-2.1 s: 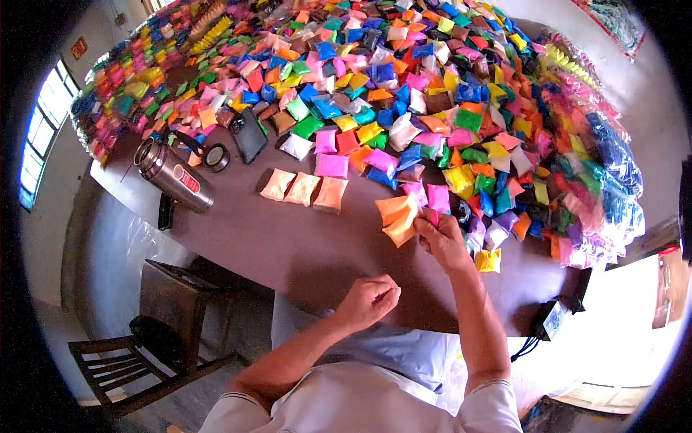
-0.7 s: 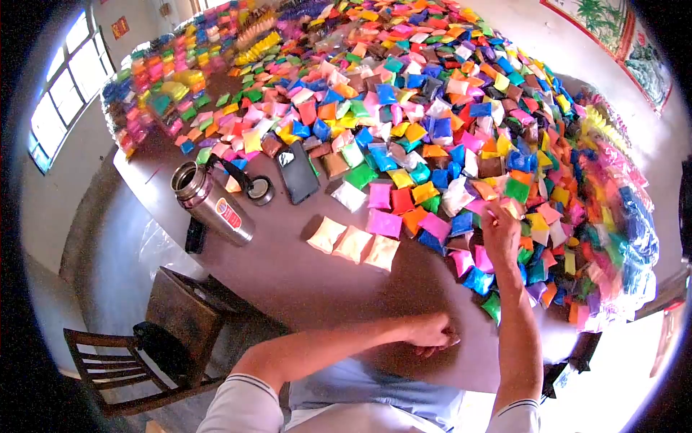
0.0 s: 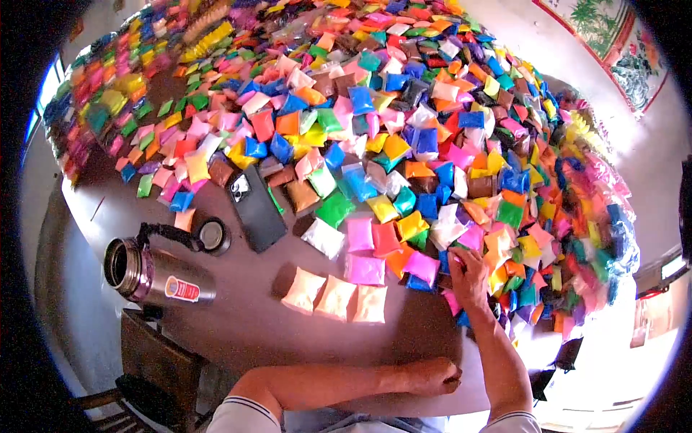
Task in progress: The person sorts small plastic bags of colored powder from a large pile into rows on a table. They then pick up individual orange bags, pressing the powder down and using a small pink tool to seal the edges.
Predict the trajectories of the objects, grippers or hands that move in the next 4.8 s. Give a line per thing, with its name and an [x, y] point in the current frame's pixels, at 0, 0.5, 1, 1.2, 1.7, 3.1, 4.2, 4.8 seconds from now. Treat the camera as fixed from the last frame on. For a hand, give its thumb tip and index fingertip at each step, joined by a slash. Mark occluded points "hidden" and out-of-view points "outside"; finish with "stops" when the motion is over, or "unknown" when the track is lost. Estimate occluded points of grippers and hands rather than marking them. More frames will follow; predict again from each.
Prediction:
left hand: [456, 388]/[445, 385] [453, 385]/[443, 382] [457, 384]/[447, 381] [453, 389]/[448, 384] [460, 381]/[450, 387] [459, 377]/[450, 380] [460, 377]/[451, 379] [469, 378]/[457, 381]
right hand: [454, 257]/[455, 250] [453, 246]/[457, 237] [411, 121]/[406, 104] [388, 112]/[390, 100] [396, 159]/[387, 148] [439, 125]/[436, 122] [537, 123]/[536, 124] [500, 141]/[499, 143]

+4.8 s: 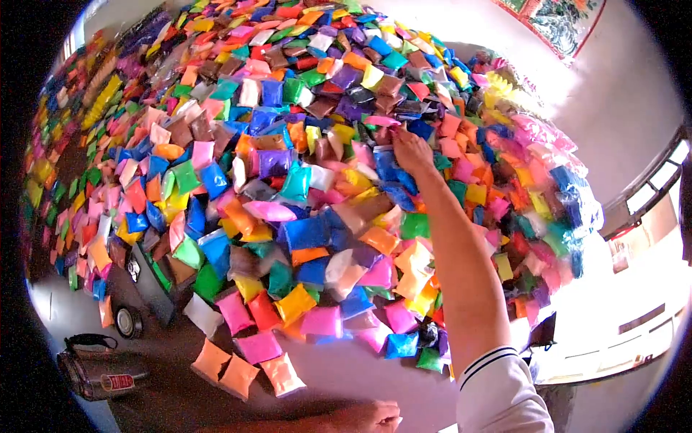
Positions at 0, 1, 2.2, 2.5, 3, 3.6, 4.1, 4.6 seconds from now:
salmon pink powder bag: hidden hidden hidden [433, 132] [436, 142] [426, 312] [395, 370] [443, 319]
left hand: [404, 423]/[393, 425] [398, 420]/[388, 418] [401, 419]/[389, 421] [398, 420]/[386, 421] [401, 430]/[387, 430] [400, 410]/[388, 412] [399, 408]/[391, 414] [401, 410]/[395, 411]
right hand: [395, 132]/[396, 134] [425, 122]/[425, 122] [404, 121]/[405, 103] [417, 149]/[428, 146] [442, 143]/[447, 147] [437, 315]/[446, 319] [405, 374]/[410, 371] [455, 328]/[453, 330]

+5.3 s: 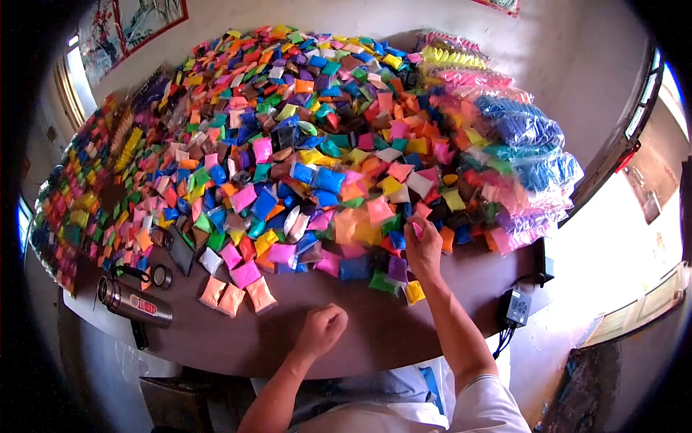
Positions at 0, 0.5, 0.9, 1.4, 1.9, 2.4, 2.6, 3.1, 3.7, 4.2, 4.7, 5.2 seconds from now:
orange powder bag: hidden hidden hidden hidden hidden hidden hidden hidden hidden hidden [370, 116] [378, 142]
left hand: [345, 317]/[343, 319] [341, 318]/[341, 317] [306, 329]/[305, 326] [318, 333]/[312, 330] [315, 346]/[309, 344] [322, 324]/[316, 326] [320, 329]/[316, 329] [319, 328]/[314, 330] [318, 337]/[314, 335] [317, 330]/[313, 328] stops
right hand: [409, 227]/[411, 220] [426, 174]/[426, 165] [434, 125]/[436, 123] [409, 112]/[412, 113] [422, 108]/[423, 109] [381, 128]/[388, 107] [381, 119]/[383, 112] [394, 132]/[398, 117] [411, 113]/[412, 114] [357, 127]/[360, 105] [377, 110]/[385, 103] [408, 123]/[394, 115]

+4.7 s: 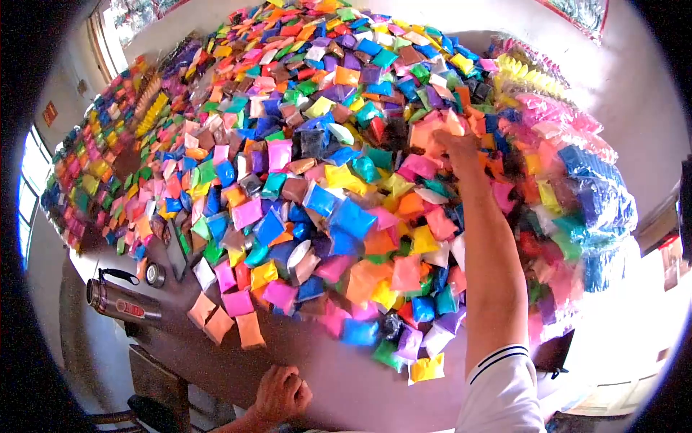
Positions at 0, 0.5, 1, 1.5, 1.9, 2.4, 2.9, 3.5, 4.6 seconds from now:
light orange powder bag: hidden [450, 214] [344, 385] [338, 428] [338, 428] [338, 428] [338, 428] [338, 428] [313, 388]
orange powder bag: [425, 134] [429, 198] [326, 366] [317, 369] stops
peach powder bag: hidden hidden [359, 341] [345, 361] stops
peach powder bag: hidden hidden [380, 338] [370, 368] [377, 379] stops
yellow powder bag: [426, 369] [426, 369] [426, 369] [426, 369] [426, 369] [422, 369] [414, 306] hidden hidden
blue powder bag: [360, 332] [360, 332] [360, 332] [360, 332] [360, 332] [360, 332] [345, 330] [340, 334] [340, 334]
lilac powder bag: [409, 343] [409, 343] [409, 343] [409, 343] [409, 343] [409, 343] [394, 295] hidden hidden
left hand: [302, 385]/[297, 384] [302, 388]/[295, 386] [293, 385]/[288, 386] [284, 380]/[285, 379] [286, 380]/[287, 379] [290, 379]/[289, 378] [290, 381]/[289, 381] [289, 383]/[288, 383] [291, 397]/[290, 388]
right hand: [435, 130]/[448, 121] [482, 186]/[462, 158] [346, 371]/[356, 335] [343, 387]/[364, 361] [446, 378]/[440, 374] [411, 390]/[421, 380] [400, 318]/[407, 301] [428, 322]/[428, 311] [305, 401]/[308, 383]

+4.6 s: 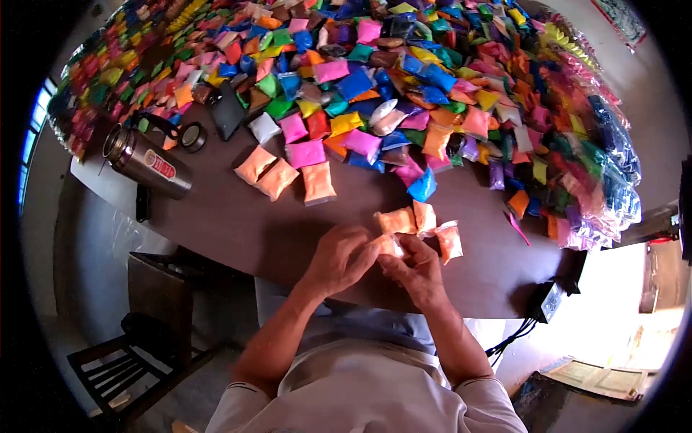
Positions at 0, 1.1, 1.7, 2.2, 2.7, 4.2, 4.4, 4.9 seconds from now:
left hand: [377, 247]/[369, 243] [369, 238]/[368, 237] [379, 248]/[374, 236] [385, 255]/[375, 245] [384, 260]/[375, 246] [385, 259]/[375, 255] [378, 251]/[375, 251] [380, 258]/[374, 258]
right hand: [386, 258]/[387, 238] [386, 248]/[379, 248] [393, 241]/[390, 250] [395, 246]/[389, 248] [396, 247]/[387, 246] [394, 266]/[387, 253] [387, 263]/[386, 252] [391, 251]/[385, 245]

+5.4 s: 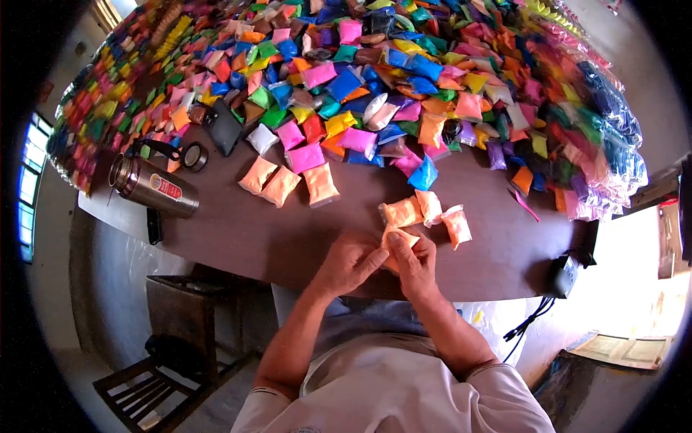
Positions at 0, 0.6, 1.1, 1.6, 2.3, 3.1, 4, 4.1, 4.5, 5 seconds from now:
light orange powder bag: [398, 242] [399, 237] [350, 182] [335, 188] [322, 196] [329, 189] stops
orange powder bag: [401, 212] [401, 212] [401, 212] hidden hidden [403, 214] [400, 238] [394, 242] [386, 232] [393, 233]
pale orange powder bag: [320, 184] [320, 184] [320, 184] [312, 189] [302, 189] stops
left hand: [388, 254]/[379, 259] [382, 244]/[376, 248] [386, 251]/[372, 256] [385, 254]/[375, 256] [385, 257]/[381, 252] [385, 255]/[377, 258] [391, 258]/[387, 244] [393, 260]/[389, 246] [379, 246]/[379, 235] [388, 252]/[381, 242]
right hand: [396, 237]/[387, 232] [397, 238]/[389, 232] [351, 181]/[354, 160] [337, 186]/[342, 160] [314, 189]/[310, 171] [409, 218]/[416, 200] [399, 241]/[395, 227] [393, 241]/[389, 233] stops

